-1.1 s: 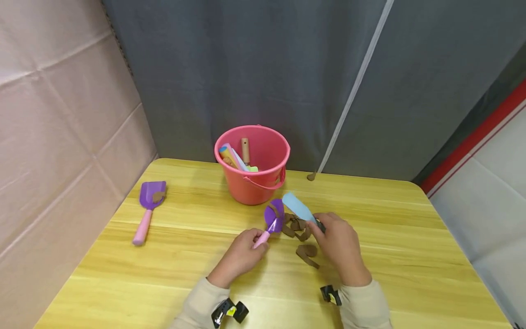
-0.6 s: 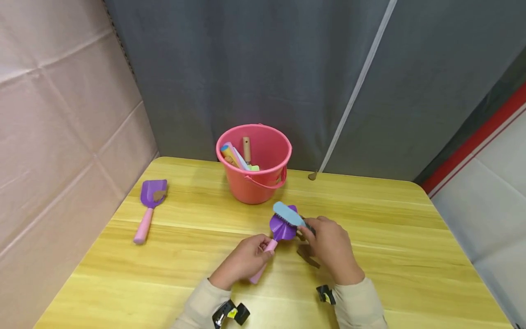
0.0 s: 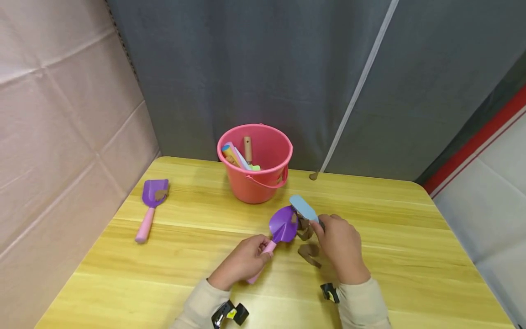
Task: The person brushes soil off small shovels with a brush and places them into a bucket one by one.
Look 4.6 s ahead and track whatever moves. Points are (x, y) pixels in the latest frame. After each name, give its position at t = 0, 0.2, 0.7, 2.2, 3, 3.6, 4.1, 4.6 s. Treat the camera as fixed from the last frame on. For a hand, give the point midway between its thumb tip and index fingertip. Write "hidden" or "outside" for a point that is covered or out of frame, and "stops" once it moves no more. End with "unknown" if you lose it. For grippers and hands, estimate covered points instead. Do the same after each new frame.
pointed purple shovel with pink handle: (277, 238) (276, 238) (274, 238) (275, 235) (275, 237) (275, 237) (271, 234) (243, 149)
light blue brush: (310, 215) (301, 217) (301, 217) (308, 217) (304, 221) (311, 219) (314, 212) (327, 204)
left hand: (273, 254) (272, 255) (272, 253) (271, 253) (272, 254) (272, 254) (267, 252) (236, 162)
right hand: (312, 227) (306, 227) (308, 227) (311, 229) (309, 234) (313, 232) (317, 224) (330, 215)

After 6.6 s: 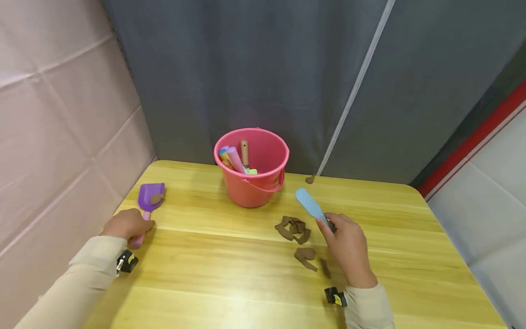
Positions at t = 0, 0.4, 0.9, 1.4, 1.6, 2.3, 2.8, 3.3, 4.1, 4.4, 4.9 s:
square purple shovel with pink handle: hidden (167, 214) (236, 244) (267, 243) (268, 245) (267, 245) (269, 249) (267, 246) (265, 248) stops
light blue brush: hidden (315, 211) (294, 225) (288, 237) (295, 226) (301, 219) (300, 219) (290, 234) (305, 217) (295, 227) (309, 218)

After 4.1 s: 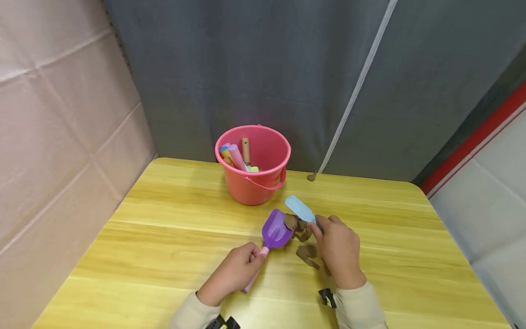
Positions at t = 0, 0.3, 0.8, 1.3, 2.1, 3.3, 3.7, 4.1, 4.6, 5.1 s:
light blue brush: (307, 215) (297, 225) (311, 216) (313, 215) (318, 210) (287, 235) (285, 237) (303, 218) (307, 218) (301, 224)
right hand: (310, 228) (304, 233) (313, 226) (314, 227) (323, 222) (295, 242) (295, 240) (305, 233) stops

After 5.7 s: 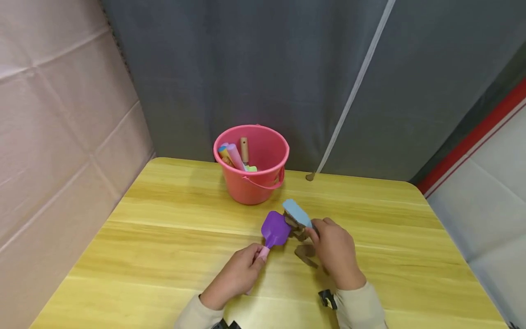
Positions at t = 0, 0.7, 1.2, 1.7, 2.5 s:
light blue brush: (304, 219) (295, 223) (299, 220) (299, 222) (287, 232)
right hand: (307, 232) (303, 234) (303, 236) (304, 236) (294, 239)

